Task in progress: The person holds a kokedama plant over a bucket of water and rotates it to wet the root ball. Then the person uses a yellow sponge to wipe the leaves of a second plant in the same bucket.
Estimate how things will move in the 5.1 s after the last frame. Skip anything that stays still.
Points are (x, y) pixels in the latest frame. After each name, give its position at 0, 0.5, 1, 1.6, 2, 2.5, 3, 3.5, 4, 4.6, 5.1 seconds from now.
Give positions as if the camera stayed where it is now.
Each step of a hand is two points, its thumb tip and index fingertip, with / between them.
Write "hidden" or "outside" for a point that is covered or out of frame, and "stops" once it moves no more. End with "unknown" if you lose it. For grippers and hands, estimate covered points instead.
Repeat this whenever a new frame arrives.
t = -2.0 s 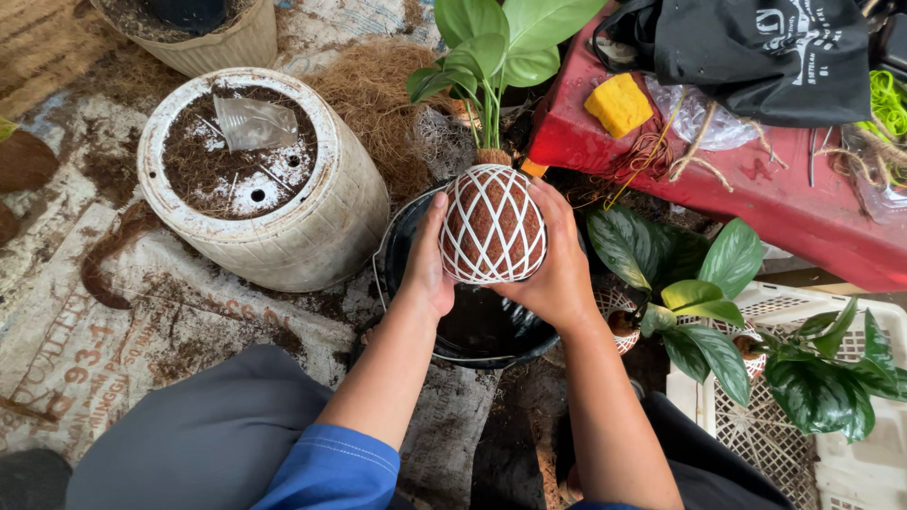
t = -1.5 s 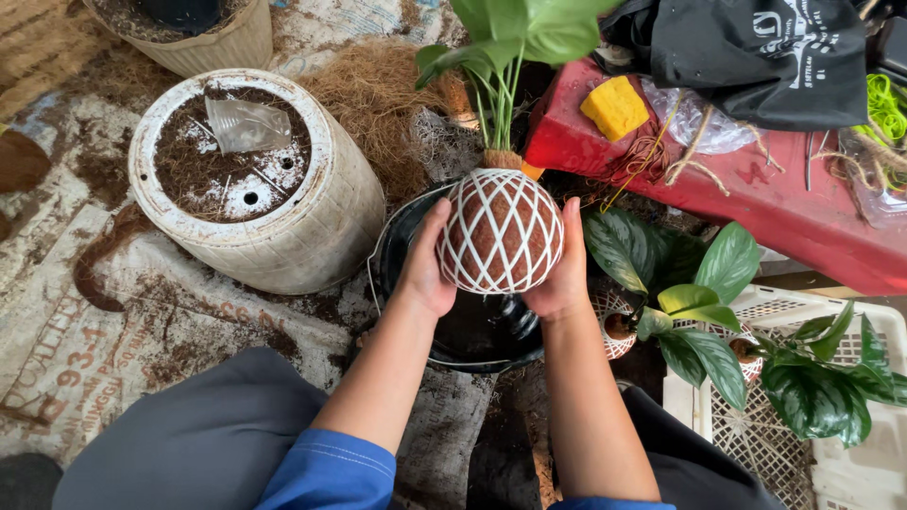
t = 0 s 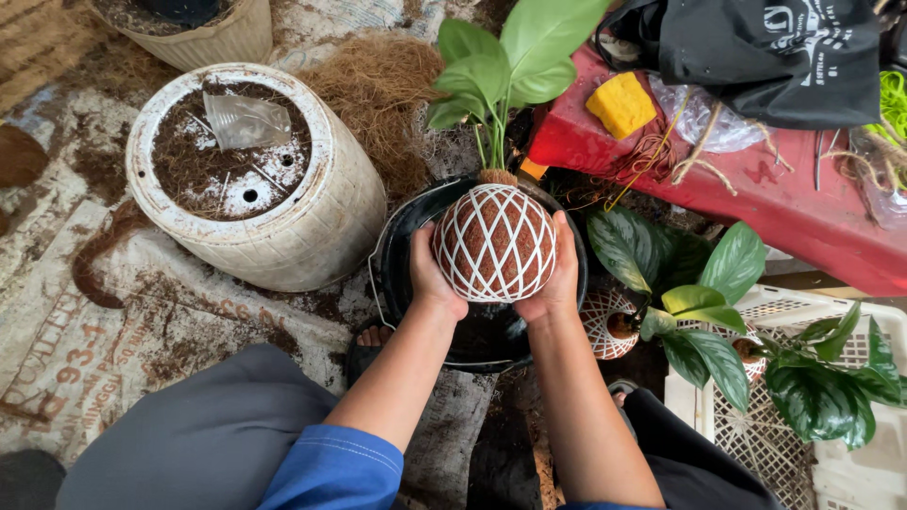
kokedama plant with white string netting: (493, 241) (493, 238) (495, 222) (493, 234) (490, 237) (494, 234) (488, 240) (500, 250) (495, 254) (505, 253) (487, 251)
left hand: (426, 224)/(461, 214) (421, 222)/(460, 210) (474, 223)/(452, 193) (445, 215)/(448, 193) (446, 218)/(443, 197) (446, 213)/(446, 195) (449, 220)/(457, 196) (440, 223)/(466, 208) (432, 228)/(465, 214) (450, 237)/(475, 214) (455, 244)/(450, 211)
right hand: (564, 210)/(520, 205) (565, 212)/(521, 204) (585, 200)/(527, 186) (560, 210)/(515, 196) (554, 211)/(511, 198) (559, 208)/(518, 195) (556, 210)/(511, 204) (562, 213)/(511, 211) (551, 213)/(509, 219) (559, 209)/(520, 207) (506, 251)/(514, 205)

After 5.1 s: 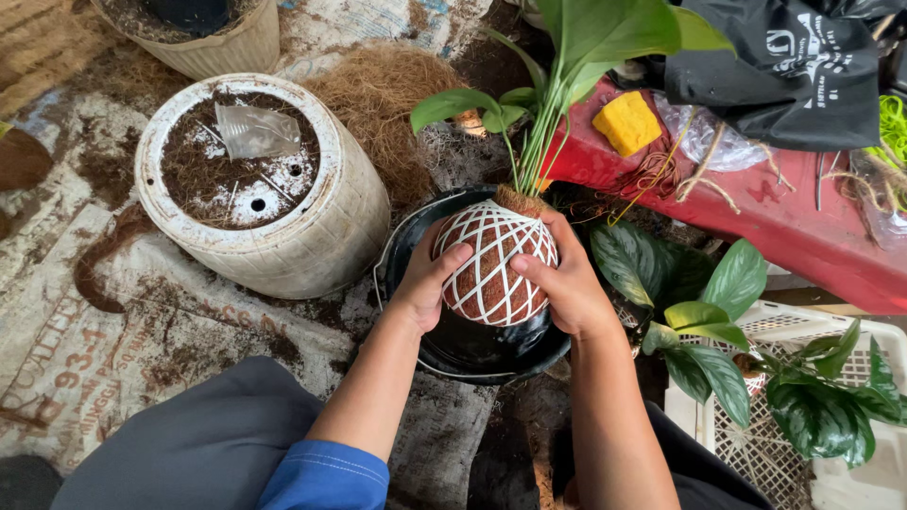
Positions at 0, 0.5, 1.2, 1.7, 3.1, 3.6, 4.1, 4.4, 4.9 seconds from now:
kokedama plant with white string netting: (496, 261) (499, 261) (510, 255) (502, 255) (504, 253) (494, 239) (484, 229) (485, 232) (499, 239)
left hand: (466, 253)/(459, 220) (470, 236)/(467, 223) (458, 225)/(484, 219) (446, 226)/(478, 222) (446, 225)/(476, 220) (436, 217)/(470, 211) (414, 212)/(450, 207) (421, 209)/(464, 210) (442, 214)/(486, 215)
right hand: (516, 261)/(524, 215) (525, 246)/(525, 225) (579, 235)/(527, 218) (563, 234)/(524, 220) (560, 229)/(526, 218) (554, 216)/(512, 211) (538, 281)/(541, 208) (480, 308)/(538, 193) (487, 294)/(549, 211)

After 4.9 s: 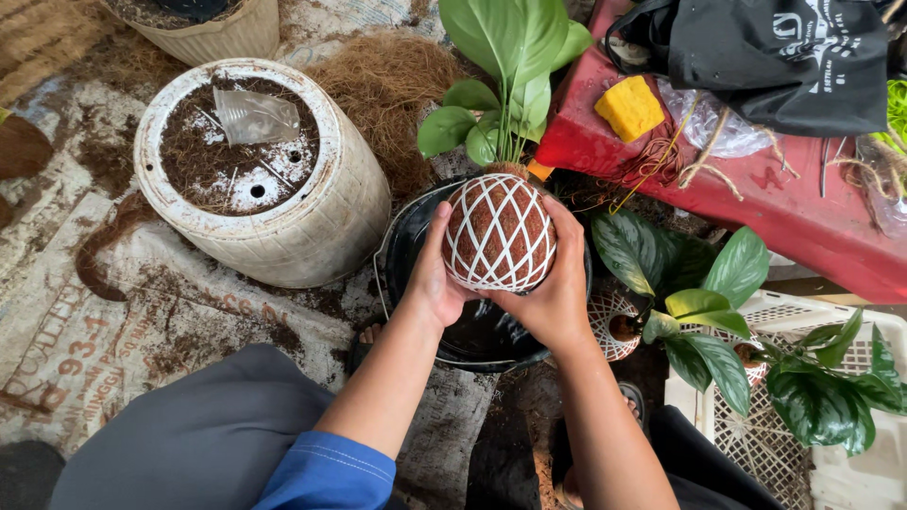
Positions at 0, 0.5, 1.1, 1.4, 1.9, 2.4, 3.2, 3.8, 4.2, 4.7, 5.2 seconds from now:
left hand: (439, 206)/(485, 208) (452, 204)/(473, 195) (447, 204)/(469, 198) (446, 205)/(469, 201) (442, 205)/(465, 203) (441, 204)/(460, 203) (432, 205)/(455, 204) (431, 211)/(468, 219) (448, 211)/(477, 206) (442, 215)/(468, 205) (439, 214)/(462, 205)
right hand: (485, 287)/(547, 202) (476, 286)/(554, 202) (476, 287)/(548, 203) (476, 287)/(547, 202) (474, 285)/(544, 199) (473, 284)/(543, 198) (472, 275)/(540, 190) (483, 281)/(539, 184) (591, 202)/(530, 188) (570, 209)/(527, 201) (566, 209)/(524, 203)

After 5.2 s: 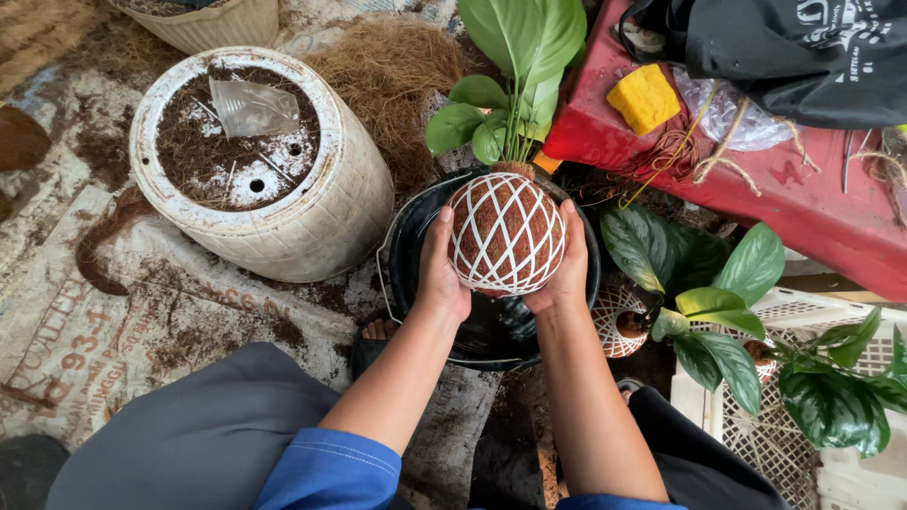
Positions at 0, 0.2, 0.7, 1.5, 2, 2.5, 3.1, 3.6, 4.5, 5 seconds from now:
kokedama plant with white string netting: (506, 232) (507, 233) (507, 233) (511, 231) (512, 230) (508, 225) (509, 225) (510, 227) (495, 226) (472, 218)
left hand: (442, 210)/(466, 200) (443, 212)/(467, 200) (443, 210)/(466, 201) (444, 213)/(462, 201) (442, 218)/(456, 198) (434, 219)/(452, 197) (432, 220)/(450, 196) (435, 213)/(458, 197) (478, 235)/(444, 196) (431, 205)/(424, 188)
right hand: (573, 205)/(530, 199) (572, 206)/(529, 201) (574, 204)/(530, 197) (583, 205)/(545, 203) (590, 201)/(551, 192) (587, 198)/(546, 189) (588, 195)/(550, 187) (589, 196)/(550, 188) (577, 186)/(539, 188) (487, 305)/(546, 175)

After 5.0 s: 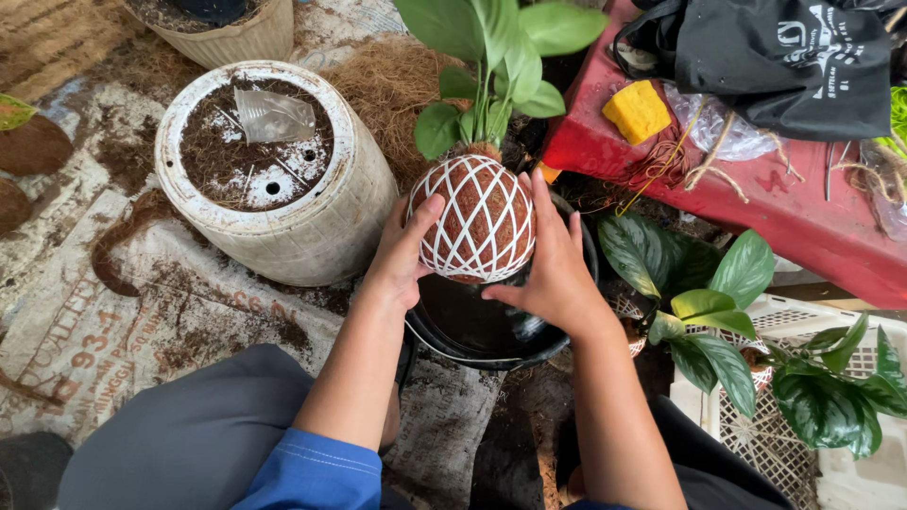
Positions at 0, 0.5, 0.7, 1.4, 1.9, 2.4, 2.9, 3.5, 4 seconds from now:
kokedama plant with white string netting: (472, 217) (474, 226) (479, 225) (502, 222) (500, 228) (497, 231) (498, 232) (483, 218) (500, 239)
left hand: (433, 202)/(427, 190) (431, 200)/(446, 189) (435, 200)/(445, 187) (479, 224)/(463, 189) (478, 228)/(453, 197) (480, 231)/(451, 201) (480, 234)/(450, 203) (430, 204)/(451, 184) (445, 232)/(467, 197)
right hand: (486, 300)/(541, 175) (481, 284)/(526, 193) (485, 274)/(529, 193) (593, 213)/(517, 195) (579, 212)/(522, 198) (572, 214)/(519, 200) (572, 214)/(523, 200) (545, 218)/(514, 222) (586, 201)/(517, 197)

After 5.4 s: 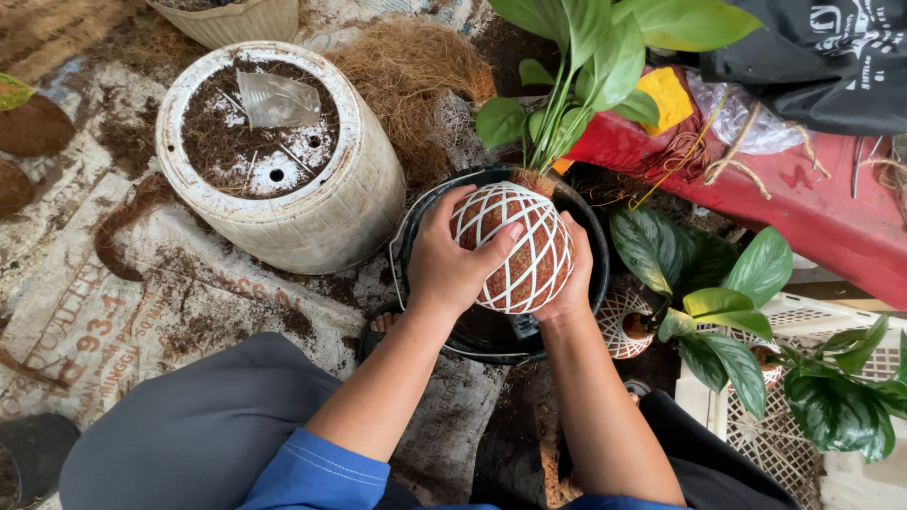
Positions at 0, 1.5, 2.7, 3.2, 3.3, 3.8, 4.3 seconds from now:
kokedama plant with white string netting: (512, 245) (493, 238) (517, 245) (514, 246) (514, 247) (514, 247) (519, 238)
left hand: (516, 230)/(471, 192) (482, 216)/(460, 190) (503, 220)/(488, 191) (498, 221)/(485, 193) (498, 222)/(483, 194) (489, 219)/(485, 196) (481, 197)/(486, 181)
right hand: (572, 214)/(530, 207) (554, 206)/(509, 209) (565, 201)/(521, 196) (558, 214)/(520, 199) (559, 214)/(519, 200) (562, 218)/(525, 208) (585, 203)/(532, 198)

